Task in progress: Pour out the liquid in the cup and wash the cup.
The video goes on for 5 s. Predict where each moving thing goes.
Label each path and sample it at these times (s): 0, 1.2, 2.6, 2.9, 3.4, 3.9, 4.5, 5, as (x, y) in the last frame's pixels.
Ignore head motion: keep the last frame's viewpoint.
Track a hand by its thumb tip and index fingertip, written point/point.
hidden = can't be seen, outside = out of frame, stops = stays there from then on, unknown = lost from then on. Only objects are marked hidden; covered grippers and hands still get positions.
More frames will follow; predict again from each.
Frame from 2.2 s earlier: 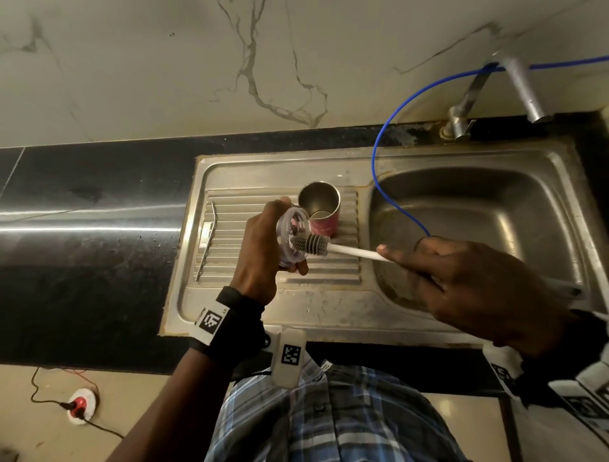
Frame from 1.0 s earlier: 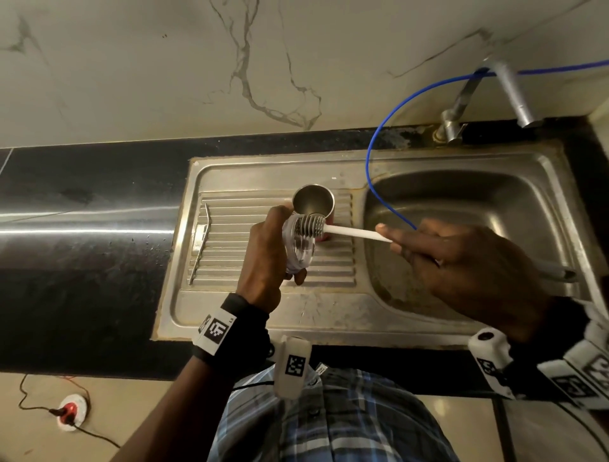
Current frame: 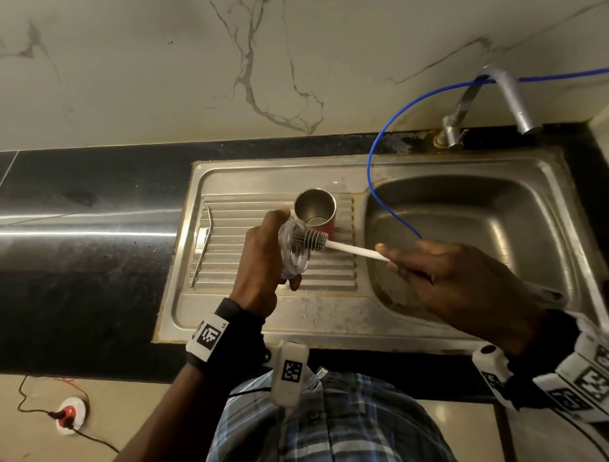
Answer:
clear plastic cup lid: (293, 250) (293, 247) (299, 248) (303, 249) (303, 246) (290, 239) (292, 233) (287, 226)
white bottle brush: (364, 252) (360, 261) (369, 260) (370, 243) (370, 254) (374, 276) (344, 265) (342, 265)
left hand: (286, 214)/(302, 232) (287, 212)/(306, 238) (290, 208)/(308, 230) (294, 208)/(316, 232) (288, 209)/(321, 233) (273, 205)/(309, 224) (251, 194)/(288, 205) (245, 186)/(273, 196)
right hand: (395, 269)/(376, 244) (407, 279)/(377, 246) (402, 277)/(377, 254) (402, 258)/(383, 230) (399, 271)/(383, 245) (406, 300)/(392, 270) (372, 301)/(361, 260) (371, 305)/(362, 262)

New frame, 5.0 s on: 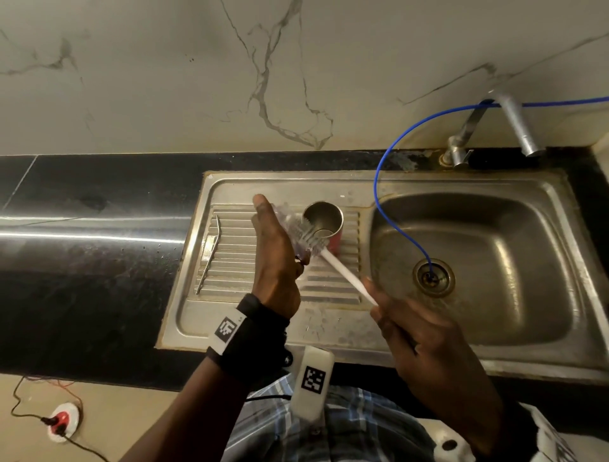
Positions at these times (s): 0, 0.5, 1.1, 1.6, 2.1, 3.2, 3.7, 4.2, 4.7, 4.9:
clear plastic cup lid: (296, 236) (302, 242) (314, 269) (324, 271) (323, 266) (307, 258) (298, 243) (293, 241) (295, 238) (277, 224)
white bottle brush: (350, 276) (355, 258) (386, 230) (384, 234) (368, 243) (384, 238) (387, 247) (371, 252) (363, 252) (359, 255)
left hand: (258, 196)/(284, 206) (272, 199)/(314, 214) (307, 220)/(343, 244) (316, 221)/(353, 250) (312, 218)/(345, 242) (300, 203)/(346, 226) (286, 197)/(327, 218) (274, 204)/(317, 228) (270, 210)/(312, 218) (252, 200)/(293, 203)
right hand: (377, 316)/(370, 274) (384, 289)/(370, 253) (417, 237)/(398, 221) (408, 239)/(388, 227) (392, 247)/(375, 234) (405, 249)/(390, 232) (410, 262)/(394, 241) (398, 271)/(378, 244) (383, 277)/(365, 248) (378, 284)/(361, 254)

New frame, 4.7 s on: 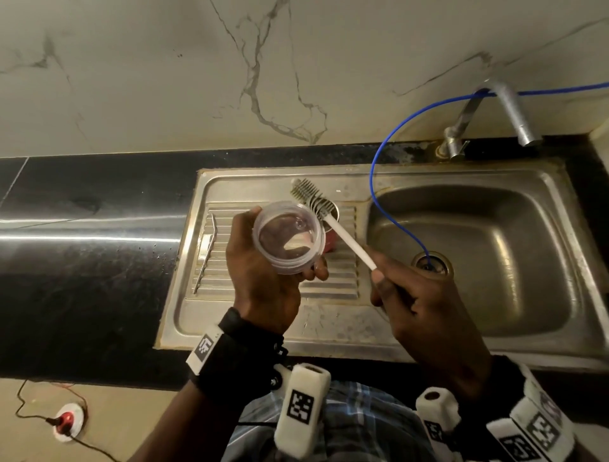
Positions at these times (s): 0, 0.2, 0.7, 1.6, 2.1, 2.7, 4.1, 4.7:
clear plastic cup lid: (288, 237) (270, 223) (277, 227) (309, 254) (312, 248) (292, 222) (268, 219) (291, 241)
white bottle brush: (358, 250) (353, 252) (365, 260) (384, 267) (366, 273) (363, 261) (347, 269) (335, 260)
left hand: (262, 209)/(305, 216) (243, 199)/(285, 201) (265, 208)/(300, 206) (310, 229)/(346, 256) (303, 221)/(344, 241) (267, 201)/(308, 209) (243, 195)/(268, 187) (264, 209)/(296, 211)
right hand: (378, 274)/(360, 245) (374, 281)/(356, 251) (386, 286)/(372, 259) (411, 266)/(392, 252) (394, 272)/(375, 258) (390, 274)/(374, 251) (370, 288)/(353, 265) (357, 282)/(342, 257)

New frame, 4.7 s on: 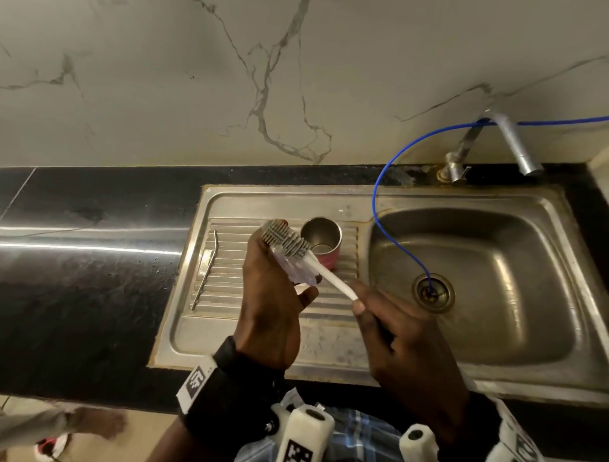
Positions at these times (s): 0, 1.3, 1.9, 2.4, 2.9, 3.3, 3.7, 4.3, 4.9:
clear plastic cup lid: (295, 263) (291, 267) (297, 259) (300, 267) (276, 249) (284, 257) (301, 269) (310, 281) (307, 286)
white bottle brush: (339, 284) (373, 299) (375, 288) (359, 270) (336, 289) (333, 289) (335, 285) (365, 269) (376, 268)
left hand: (269, 230)/(301, 233) (279, 226)/(318, 258) (283, 229)/(313, 241) (292, 237)/(309, 238) (250, 210)/(277, 221) (243, 214)/(290, 227) (267, 229)/(305, 252) (291, 232)/(322, 253) (301, 235)/(335, 253)
right hand: (361, 307)/(346, 280) (398, 309)/(378, 290) (396, 307)/(377, 283) (376, 288)/(368, 301) (355, 315)/(340, 291) (351, 317)/(337, 293) (353, 310)/(339, 285) (390, 279)/(375, 275) (400, 277)/(383, 273)

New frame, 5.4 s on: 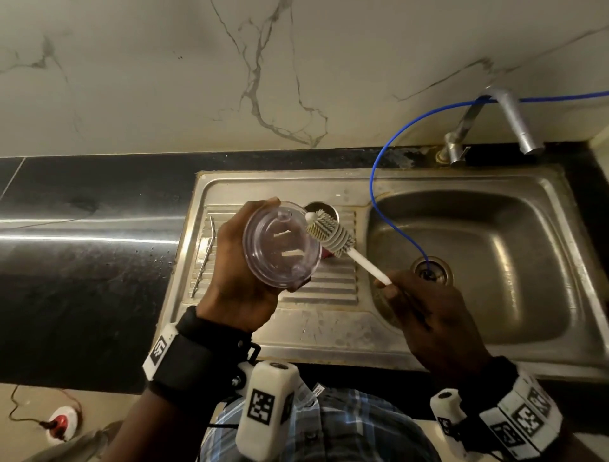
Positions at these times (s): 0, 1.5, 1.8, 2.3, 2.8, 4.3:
clear plastic cup lid: (283, 245) (289, 242) (295, 247) (281, 238) (309, 260) (286, 248)
white bottle brush: (373, 270) (375, 285) (367, 292) (361, 295) (349, 259) (354, 276)
left hand: (276, 201)/(296, 212) (285, 223)/(324, 224) (293, 223)/(324, 234) (266, 209)/(304, 223) (283, 215)/(320, 234) (277, 206)/(305, 227)
right hand: (392, 285)/(378, 284) (391, 301)/(375, 296) (386, 304)/(373, 297) (377, 309)/(365, 308) (366, 273)/(361, 288) (371, 288)/(366, 299)

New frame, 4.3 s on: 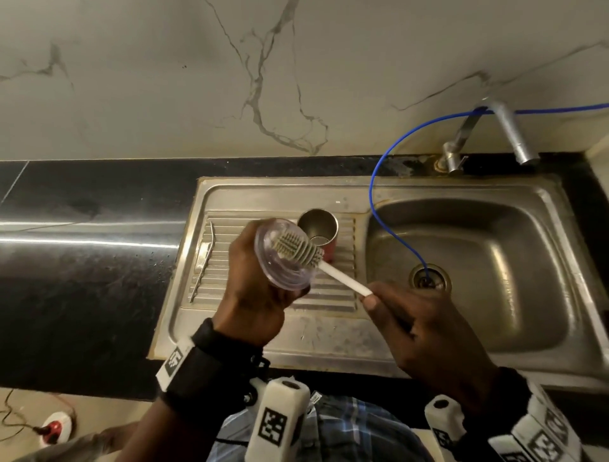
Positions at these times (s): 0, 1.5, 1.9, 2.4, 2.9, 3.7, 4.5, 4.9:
clear plastic cup lid: (285, 254) (279, 260) (297, 263) (281, 249) (283, 256) (276, 261) (310, 285) (300, 291)
white bottle brush: (352, 283) (368, 285) (357, 273) (339, 317) (329, 306) (345, 314) (411, 312) (510, 283)
left hand: (277, 213)/(304, 234) (269, 219)/(287, 226) (292, 230)/(306, 232) (262, 230)/(301, 235) (262, 230)/(288, 236) (261, 236)/(283, 239) (325, 299)/(308, 272) (365, 338)/(349, 277)
right hand: (369, 295)/(364, 306) (382, 304)/(375, 316) (370, 293)/(363, 308) (355, 327)/(344, 329) (346, 318)/(338, 326) (360, 326)/(351, 326) (429, 335)/(416, 332) (519, 309)/(514, 300)

